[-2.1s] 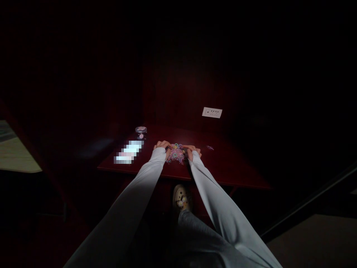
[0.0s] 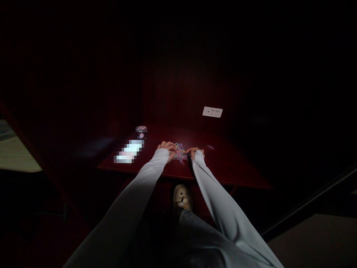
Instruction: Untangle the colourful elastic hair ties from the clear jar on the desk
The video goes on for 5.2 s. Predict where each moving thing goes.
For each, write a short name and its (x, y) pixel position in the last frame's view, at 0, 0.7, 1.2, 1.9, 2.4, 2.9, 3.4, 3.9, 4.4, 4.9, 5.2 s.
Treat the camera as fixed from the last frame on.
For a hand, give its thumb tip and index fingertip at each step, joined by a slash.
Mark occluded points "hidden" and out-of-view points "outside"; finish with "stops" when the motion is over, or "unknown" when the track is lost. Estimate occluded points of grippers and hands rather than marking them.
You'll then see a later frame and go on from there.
left hand: (173, 152)/(176, 153) (170, 148)/(173, 147) (169, 147)/(172, 146) (176, 157)/(177, 149) (173, 153)/(177, 150) (171, 152)/(177, 150) (171, 152)/(176, 149) (172, 149)/(175, 148) (172, 150)/(176, 149) (172, 148)/(174, 147) (165, 142)/(170, 143)
right hand: (192, 150)/(184, 153) (190, 150)/(183, 152) (189, 150)/(184, 153) (190, 150)/(185, 152) (187, 151)/(181, 155) (187, 150)/(182, 151) (181, 152)/(180, 149) (179, 155)/(179, 151) (181, 153)/(180, 152) (184, 150)/(182, 150) (181, 149)/(182, 148)

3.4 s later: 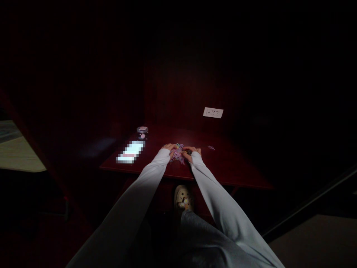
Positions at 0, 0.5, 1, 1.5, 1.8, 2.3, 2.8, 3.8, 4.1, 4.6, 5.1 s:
pile of colourful hair ties: (178, 154) (178, 153) (178, 154) (178, 153) (176, 153) (171, 153) (174, 153) (171, 151) (172, 152) stops
left hand: (172, 152)/(177, 150) (173, 149)/(176, 149) (173, 150)/(177, 149) (173, 149)/(175, 147) (167, 143)/(171, 143) (160, 138)/(167, 142) (161, 137)/(167, 143) (156, 134)/(168, 139) (158, 134)/(168, 141) (164, 137)/(169, 144) (162, 137)/(169, 145)
right hand: (182, 152)/(181, 149) (180, 156)/(180, 152) (182, 154)/(181, 152) (185, 150)/(183, 150) (182, 150)/(183, 148) (173, 157)/(169, 148) (179, 152)/(178, 151) (170, 154)/(169, 151) (178, 147)/(177, 147) (182, 147)/(181, 148) (185, 148)/(179, 149)

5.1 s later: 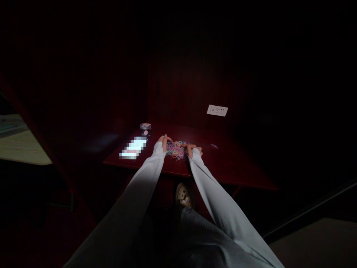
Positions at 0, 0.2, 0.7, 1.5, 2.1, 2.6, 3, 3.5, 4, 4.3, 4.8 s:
left hand: (164, 134)/(171, 142) (165, 135)/(171, 142) (161, 143)/(165, 145) (170, 144)/(173, 143) (169, 141)/(171, 140) (165, 142)/(167, 141) (166, 142)/(169, 143) (173, 146)/(175, 145) (180, 152)/(179, 148) (177, 149)/(177, 148) (177, 147)/(178, 147)
right hand: (187, 146)/(181, 147) (182, 149)/(180, 147) (182, 149)/(182, 146) (181, 150)/(180, 149) (174, 152)/(174, 149) (180, 149)/(180, 149) (181, 149)/(182, 149) (182, 150)/(181, 149) (180, 147)/(181, 148) stops

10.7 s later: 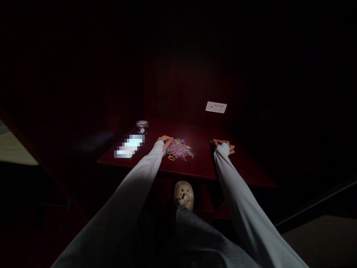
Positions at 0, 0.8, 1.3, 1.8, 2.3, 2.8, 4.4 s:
left hand: (172, 138)/(174, 141) (165, 131)/(169, 138) (158, 127)/(168, 138) (166, 133)/(170, 141) (176, 143)/(176, 142) (172, 135)/(176, 140) (176, 147)/(178, 142)
right hand: (214, 139)/(213, 142) (202, 141)/(199, 137) (171, 149)/(166, 148) (202, 135)/(195, 135) (210, 140)/(202, 139) (186, 141)/(184, 142) unknown

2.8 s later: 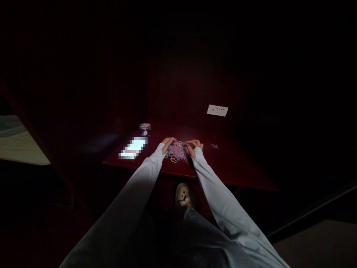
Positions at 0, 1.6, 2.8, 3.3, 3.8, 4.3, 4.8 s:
left hand: (173, 137)/(177, 142) (177, 149)/(179, 144) (175, 145)/(175, 144) stops

